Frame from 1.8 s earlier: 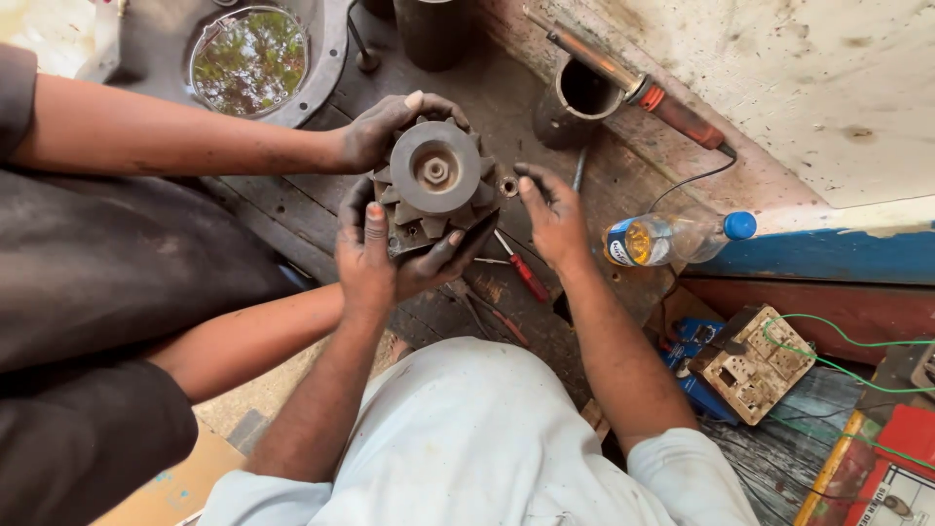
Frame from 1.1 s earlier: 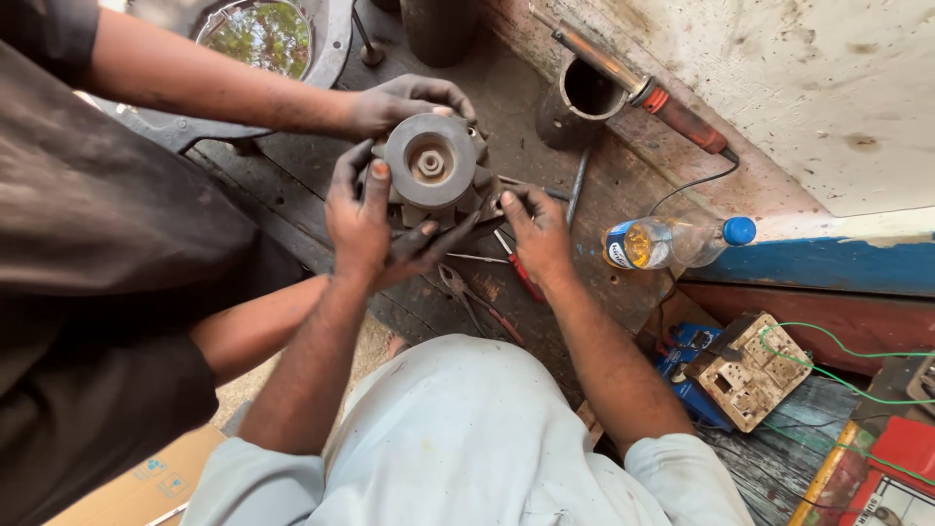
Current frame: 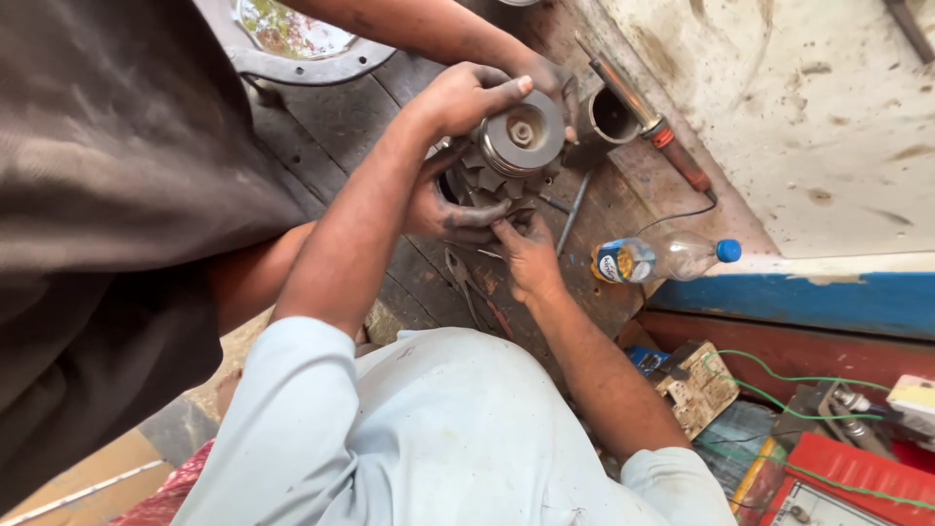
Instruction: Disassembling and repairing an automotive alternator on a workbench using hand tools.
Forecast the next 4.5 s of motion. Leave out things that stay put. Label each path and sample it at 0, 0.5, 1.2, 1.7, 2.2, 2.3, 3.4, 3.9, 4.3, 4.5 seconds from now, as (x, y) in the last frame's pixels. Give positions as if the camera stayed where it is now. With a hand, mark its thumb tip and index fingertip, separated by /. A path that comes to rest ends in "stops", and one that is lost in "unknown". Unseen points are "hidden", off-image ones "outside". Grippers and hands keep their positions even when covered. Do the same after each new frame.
alternator with pulley and fan: (511, 149) (504, 140) (496, 137) (495, 128) (517, 130) stops
thin metal punch rod: (489, 253) (489, 253) (489, 253) (489, 253) (489, 253) (489, 253) (499, 294) (535, 280) (535, 233) (529, 235)
left hand: (528, 85)/(513, 95) (451, 70)/(447, 62) (465, 127)/(444, 83) (464, 127)/(445, 80) (455, 239)/(448, 202) (445, 303)/(440, 272) (488, 314)/(474, 294) (508, 277)/(508, 278) (504, 257)/(508, 232) (524, 268)/(531, 236)
right hand: (500, 218)/(504, 208) (502, 164)/(547, 88) (482, 156)/(516, 72) (485, 150)/(513, 64) (527, 237)/(541, 238) (491, 265)/(501, 258) (531, 318)/(525, 311) (584, 321)/(582, 314) (563, 262)/(572, 255) (545, 261)/(555, 254)

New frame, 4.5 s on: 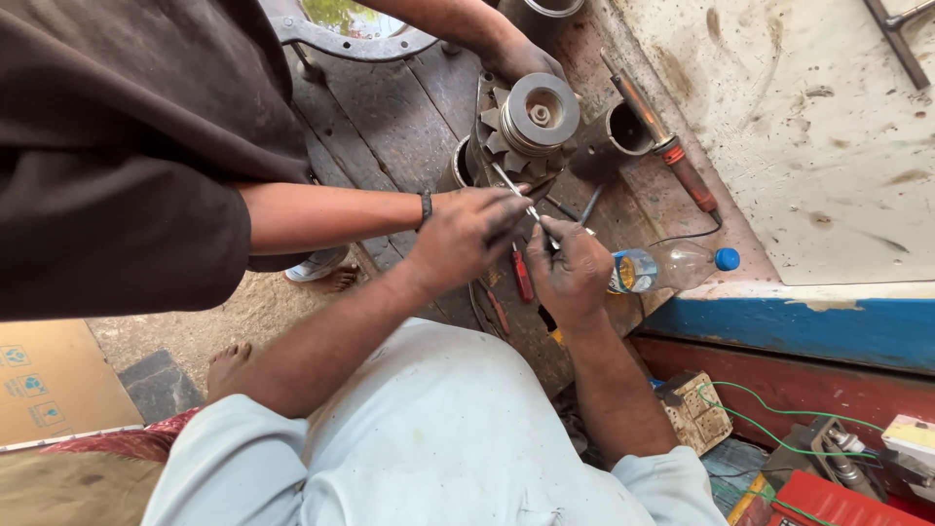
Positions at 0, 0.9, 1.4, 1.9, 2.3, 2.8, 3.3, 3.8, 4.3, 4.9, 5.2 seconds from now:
thin metal punch rod: (527, 207) (521, 175) (526, 166) (536, 173) (526, 162) (527, 164) (543, 174) (535, 157) (533, 156) (498, 55) (505, 55)
pliers with worn red grip: (488, 307) (487, 323) (517, 309) (648, 278) (637, 285) (617, 278) (669, 320) (700, 429) (647, 273) (696, 193) (724, 155)
left hand: (517, 230)/(528, 198) (520, 216)/(543, 192) (523, 177)/(531, 155) (548, 212)/(573, 173) (546, 210)/(566, 175) (545, 205)/(564, 174) (542, 208)/(568, 175) (543, 201)/(568, 172) (526, 167)/(537, 141) (502, 83)/(519, 61) (511, 78)/(522, 53)
right hand: (537, 226)/(547, 219) (474, 320)/(498, 272) (519, 327)/(519, 314) (566, 317)/(650, 265) (551, 311)/(628, 270) (545, 303)/(610, 252) (573, 321)/(660, 289) (554, 305)/(608, 258) (572, 309)/(642, 254) (656, 255)/(669, 185) (669, 218)/(702, 132)

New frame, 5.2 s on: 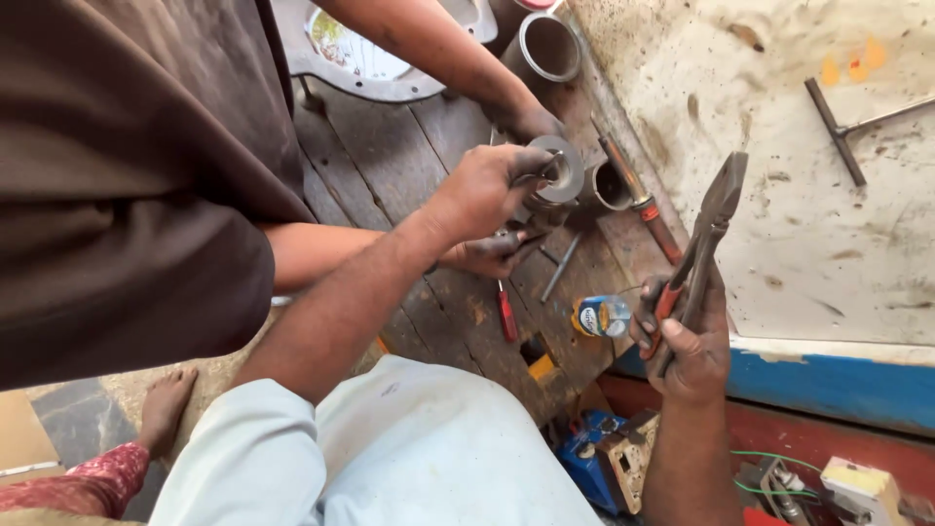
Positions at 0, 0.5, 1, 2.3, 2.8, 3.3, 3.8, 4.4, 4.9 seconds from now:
thin metal punch rod: (541, 168) (533, 149) (536, 141) (470, 139) (477, 153) (457, 165) (454, 168) (451, 185) (435, 179)
pliers with worn red grip: (698, 256) (675, 206) (639, 137) (524, 97) (493, 99) (448, 104) (463, 28) (407, 82) (389, 107)
left hand: (538, 180)/(550, 161) (534, 168)/(543, 144) (534, 160)/(539, 140) (483, 149)/(487, 145) (478, 151)/(478, 145) (459, 160)/(463, 156) (456, 163)/(458, 161) (447, 179)/(448, 173) (448, 182)/(446, 174)
right hand: (670, 323)/(696, 251) (646, 284)/(685, 203) (616, 210)/(627, 127) (577, 162)/(556, 77) (568, 129)/(540, 68) (526, 159)/(469, 97) (511, 113)/(466, 25) (489, 154)/(430, 60) (461, 172)/(404, 88)

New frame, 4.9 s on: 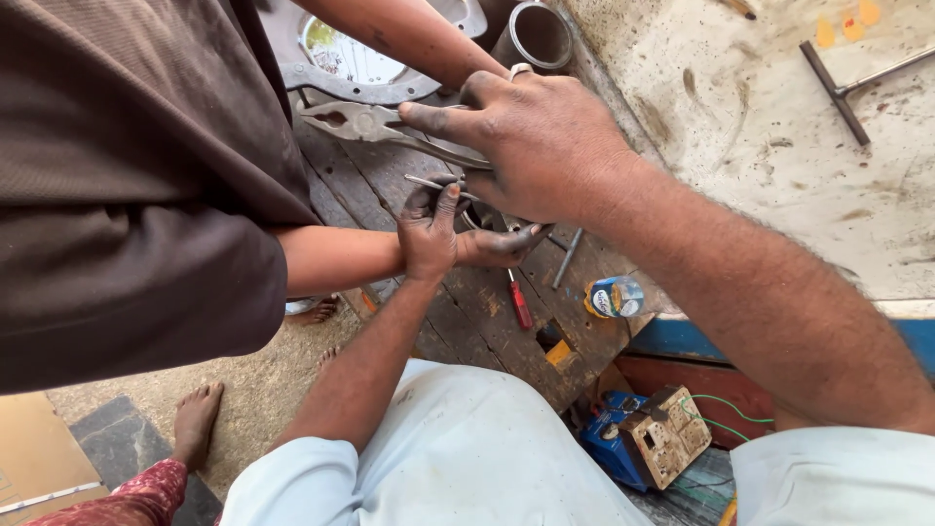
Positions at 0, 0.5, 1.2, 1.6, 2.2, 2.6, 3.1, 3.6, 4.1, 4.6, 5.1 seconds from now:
thin metal punch rod: (443, 188) (445, 183) (466, 184) (468, 186) (519, 164) (588, 213) (588, 222) (592, 238) (591, 257) (592, 170) (457, 189)
pliers with worn red grip: (392, 131) (337, 92) (431, 117) (517, 80) (701, 333) outside outside outside outside outside (555, 339)
left hand: (455, 190)/(453, 182) (466, 189)/(464, 184) (477, 180)/(473, 170) (469, 175)/(467, 167) (544, 199)/(549, 182) (566, 219)/(579, 208) (561, 231)/(570, 222) (564, 232)/(574, 226) (561, 251)/(563, 240) (578, 180)/(585, 164) (474, 204)/(469, 191)
right hand: (467, 185)/(404, 112) (463, 170)/(385, 67) (515, 168)/(454, 100) (579, 207)/(553, 106) (637, 366)/(661, 323) (667, 340)/(746, 299) (623, 308)/(679, 259) (602, 321)/(648, 283) (624, 346)/(658, 338) (647, 328)/(717, 296) (514, 383)/(534, 350)

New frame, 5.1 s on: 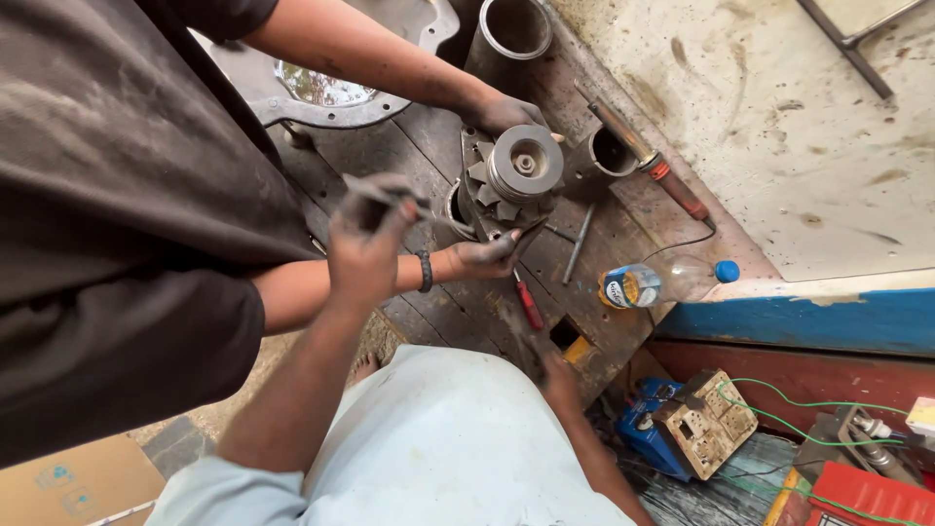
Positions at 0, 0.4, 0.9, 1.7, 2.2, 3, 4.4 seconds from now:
alternator with pulley and fan: (513, 172) (513, 172) (513, 172) (470, 174) (464, 177) (456, 181) (465, 226)
thin metal punch rod: (389, 199) (523, 346) (499, 305) (452, 301) stops
pliers with worn red grip: (523, 339) (451, 331) stops
red-handled screwdriver: (523, 295) (517, 300) (626, 303) (524, 215) (508, 202) (494, 201) (474, 213)
left hand: (417, 210)/(410, 196) (506, 351)/(529, 347) (485, 308)/(492, 296) (481, 223)/(490, 210) (473, 218)/(481, 206) (471, 215)/(478, 201) (506, 222)/(521, 196)
right hand: (524, 375)/(540, 340) (513, 315)/(540, 301) (655, 327)/(679, 323) (556, 199)/(601, 158) (547, 194)/(566, 137) (534, 198)/(542, 144) (508, 147)/(505, 112)

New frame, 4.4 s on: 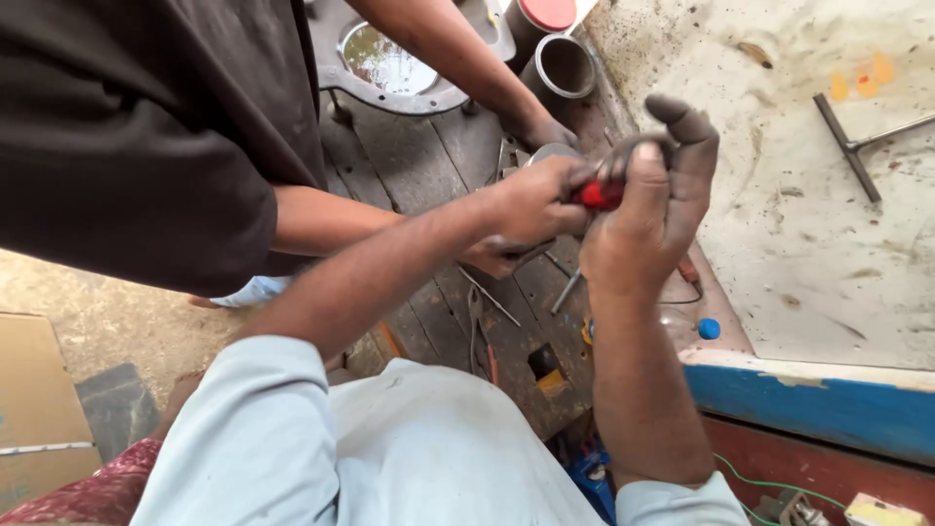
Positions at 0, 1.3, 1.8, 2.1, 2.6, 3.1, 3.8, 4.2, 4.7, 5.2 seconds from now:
red-handled screwdriver: (596, 194) (603, 124) (592, 154) (588, 150) (585, 155) (589, 149) (589, 161) (571, 150) (585, 148) (585, 150)
left hand: (590, 225)/(608, 207) (593, 169)/(590, 138) (598, 187)/(588, 147) (585, 180)/(577, 152) (558, 187)/(564, 166) (549, 195)/(567, 170) (562, 206)/(574, 166) (553, 191)/(557, 167) (558, 190)/(555, 172) (560, 190)/(567, 165)
right hand: (648, 145)/(651, 119) (590, 144)/(611, 91) (607, 138)/(631, 104) (614, 133)/(622, 95) (606, 135)/(627, 100) (609, 158)/(617, 109) (607, 135)/(626, 99) (579, 128)/(629, 110) (609, 115)/(635, 105) (612, 122)/(631, 109)

